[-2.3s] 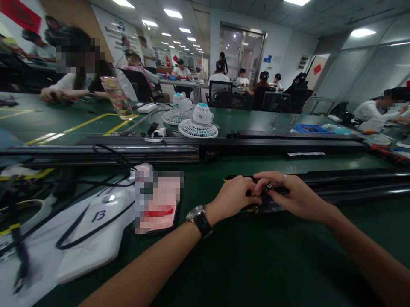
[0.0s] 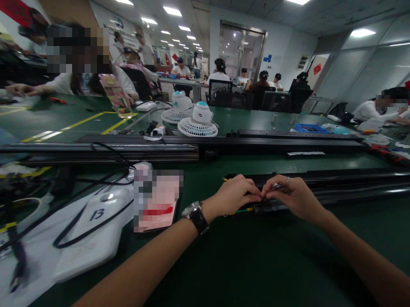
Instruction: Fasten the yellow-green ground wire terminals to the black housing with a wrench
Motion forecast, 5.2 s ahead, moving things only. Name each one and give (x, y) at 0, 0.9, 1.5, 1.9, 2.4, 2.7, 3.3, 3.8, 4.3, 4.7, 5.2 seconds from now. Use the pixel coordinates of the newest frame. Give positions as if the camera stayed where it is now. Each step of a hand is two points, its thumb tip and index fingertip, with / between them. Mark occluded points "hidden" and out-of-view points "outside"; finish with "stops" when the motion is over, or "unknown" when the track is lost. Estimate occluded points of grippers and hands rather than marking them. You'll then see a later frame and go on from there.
small metal wrench: (273, 188) (272, 182) (270, 183) (270, 182) (266, 182) (266, 182) (266, 185) stops
right hand: (267, 194)/(265, 193) (266, 189)/(266, 187) (264, 185)/(259, 175) (262, 191)/(256, 170) (262, 185)/(257, 186) (263, 186)/(253, 178) (264, 192)/(256, 192) (265, 189)/(254, 181) (268, 188)/(256, 180) (267, 189)/(256, 182) (267, 191)/(260, 195)

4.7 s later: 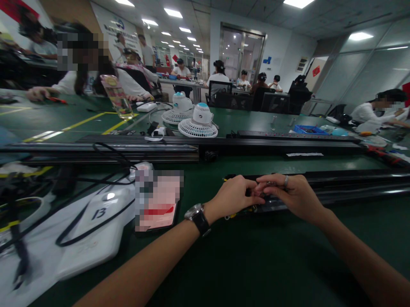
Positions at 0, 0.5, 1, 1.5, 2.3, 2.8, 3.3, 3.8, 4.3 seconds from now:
small metal wrench: (266, 187) (268, 186) (269, 186) (277, 180) (273, 183) (272, 186) stops
yellow-green ground wire with ring terminals: (240, 212) (241, 212) (241, 212) (247, 210) (248, 210) (249, 209) (248, 210) (246, 211) (241, 213)
right hand: (266, 189)/(256, 182) (266, 191)/(259, 195) (268, 190)/(262, 182) (264, 190)/(262, 174) (263, 191)/(262, 196) (263, 193)/(261, 197) (262, 195)/(260, 199) stops

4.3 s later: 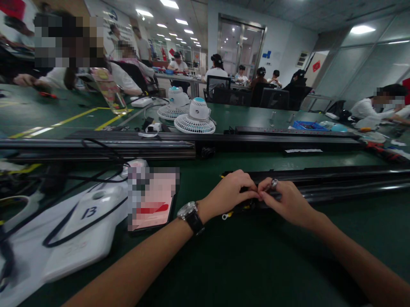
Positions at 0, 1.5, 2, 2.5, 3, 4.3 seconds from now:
small metal wrench: (272, 185) (276, 185) (276, 184) (279, 181) (281, 178) (266, 157)
left hand: (260, 197)/(257, 199) (257, 191)/(259, 193) (253, 199)/(260, 200) (250, 203)/(254, 206) (254, 202)/(255, 202) (225, 196)/(229, 197)
right hand: (261, 195)/(259, 198) (268, 193)/(264, 195) (271, 190)/(268, 192) (272, 189)/(269, 191) (274, 185)/(271, 186) (256, 163)/(258, 169)

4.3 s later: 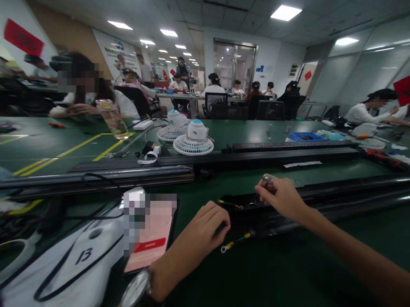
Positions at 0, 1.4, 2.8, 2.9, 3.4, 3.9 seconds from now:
small metal wrench: (266, 182) (256, 191) stops
left hand: (227, 227)/(231, 227) (231, 239)/(241, 238) stops
right hand: (257, 189)/(259, 193) (244, 197)/(247, 200) stops

